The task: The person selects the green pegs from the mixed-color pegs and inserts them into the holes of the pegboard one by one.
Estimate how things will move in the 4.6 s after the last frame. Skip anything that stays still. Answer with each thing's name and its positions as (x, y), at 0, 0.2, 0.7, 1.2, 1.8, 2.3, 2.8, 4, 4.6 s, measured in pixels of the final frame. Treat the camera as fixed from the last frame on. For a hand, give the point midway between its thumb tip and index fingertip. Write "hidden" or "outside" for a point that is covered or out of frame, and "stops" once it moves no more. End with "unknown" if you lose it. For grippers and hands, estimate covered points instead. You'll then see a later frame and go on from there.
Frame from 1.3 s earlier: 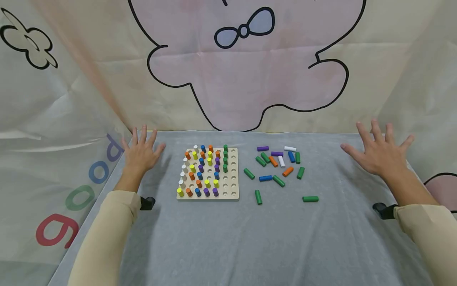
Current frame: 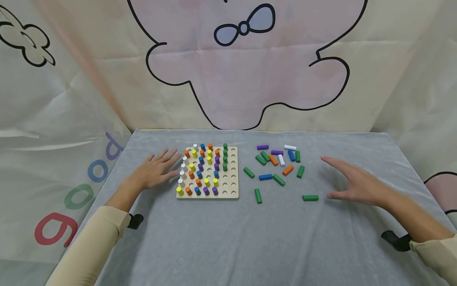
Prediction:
green peg: (310, 198) (310, 198) (310, 198) (310, 198) (308, 195) (304, 192) (300, 189) (251, 167) (232, 168)
right hand: (327, 177) (324, 182) (318, 192) (317, 195) (315, 194) (310, 188) (303, 186) (253, 164) (233, 164)

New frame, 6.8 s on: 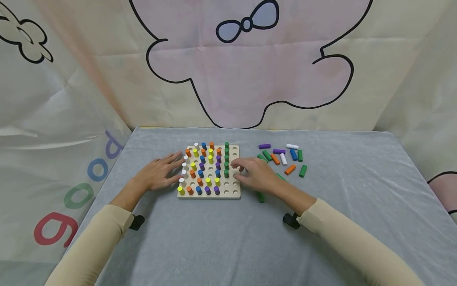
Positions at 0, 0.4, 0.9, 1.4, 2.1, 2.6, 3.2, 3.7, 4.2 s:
green peg: (281, 177) (281, 177) (281, 177) (281, 177) (281, 179) (281, 176) (281, 172) (274, 168) (255, 167)
right hand: (235, 173) (257, 176) (280, 181) (290, 183) (289, 183) (289, 178) (286, 171) (279, 165) (259, 164)

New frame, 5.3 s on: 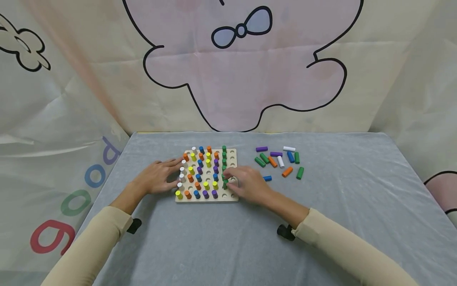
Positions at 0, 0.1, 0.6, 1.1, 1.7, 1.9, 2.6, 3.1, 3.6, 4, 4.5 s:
right hand: (227, 181) (227, 182) (225, 182) (230, 182) (285, 162) (298, 161) (306, 167) (307, 172) (308, 172) (308, 170) (300, 168)

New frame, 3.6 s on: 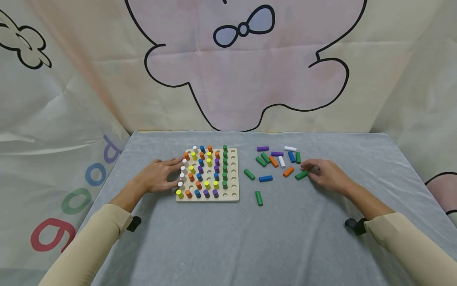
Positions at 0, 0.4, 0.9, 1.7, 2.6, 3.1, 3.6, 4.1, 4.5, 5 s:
green peg: (302, 175) (301, 174) (295, 171) (273, 172) (235, 186) (226, 191) stops
right hand: (309, 172) (309, 170) (301, 168) (277, 172) (239, 185) (228, 190) (226, 192) (244, 189) (257, 194) (263, 194)

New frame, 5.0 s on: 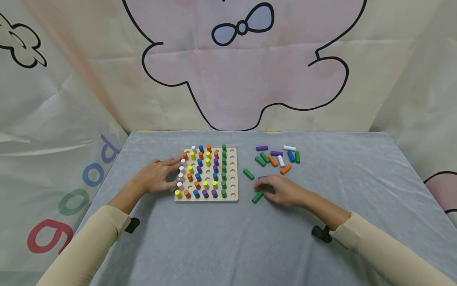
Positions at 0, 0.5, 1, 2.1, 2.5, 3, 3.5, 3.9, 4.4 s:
green peg: (258, 197) (258, 196) (254, 193) (238, 188) (234, 191) stops
right hand: (262, 194) (262, 193) (258, 189) (239, 186) (234, 191) (232, 192) (240, 187) (271, 163) (298, 150)

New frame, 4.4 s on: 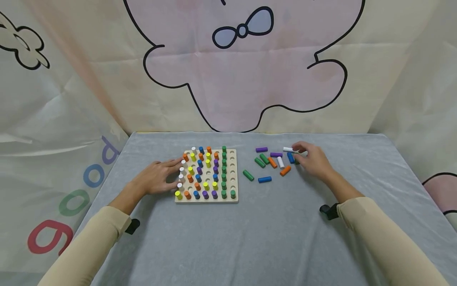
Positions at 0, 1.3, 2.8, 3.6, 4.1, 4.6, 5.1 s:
green peg: (296, 160) (297, 161) (295, 162) (263, 169) (245, 177) (236, 182) (233, 183)
right hand: (298, 151) (303, 156) (300, 157) (267, 165) (246, 174) (237, 178) (234, 181)

